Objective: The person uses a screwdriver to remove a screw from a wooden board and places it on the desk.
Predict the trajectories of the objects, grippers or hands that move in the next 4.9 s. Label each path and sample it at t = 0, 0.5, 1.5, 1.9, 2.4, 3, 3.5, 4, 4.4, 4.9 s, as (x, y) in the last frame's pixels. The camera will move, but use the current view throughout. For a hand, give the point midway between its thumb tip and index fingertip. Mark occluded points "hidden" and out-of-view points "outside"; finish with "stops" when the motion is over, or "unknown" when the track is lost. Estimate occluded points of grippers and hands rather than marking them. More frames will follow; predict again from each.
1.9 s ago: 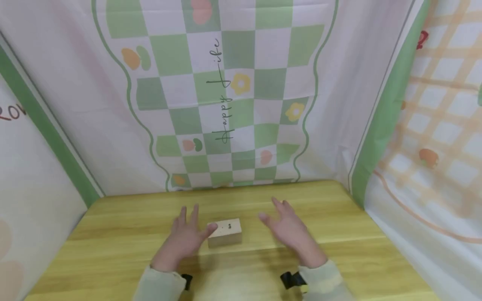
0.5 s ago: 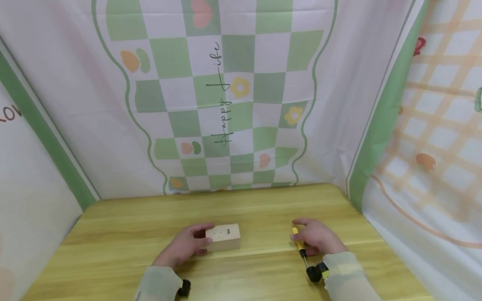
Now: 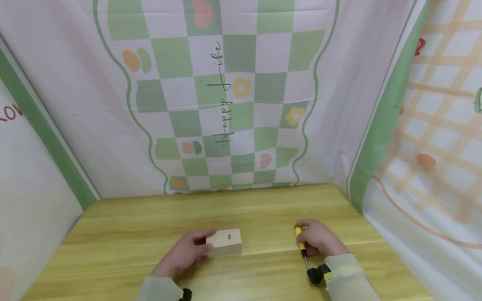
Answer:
small wooden block: (224, 242) (225, 246) (229, 250) stops
yellow-handled screwdriver: (303, 247) (289, 221) (246, 217) (239, 221) (234, 224) (231, 229) stops
small dark screw: (229, 237) (231, 240) (235, 244) stops
right hand: (308, 233) (302, 206) (259, 202) (251, 207) (243, 211) (236, 217) stops

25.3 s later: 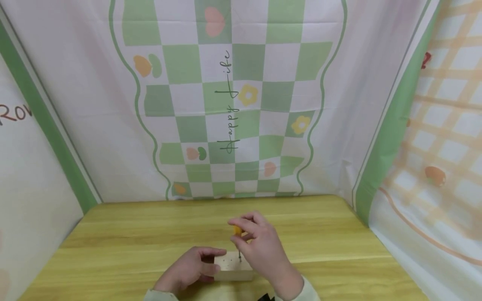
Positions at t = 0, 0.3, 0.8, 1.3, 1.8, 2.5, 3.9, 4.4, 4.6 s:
right hand: (240, 230) (244, 227) (242, 230) (244, 226) (245, 226) (243, 225) (246, 221) stops

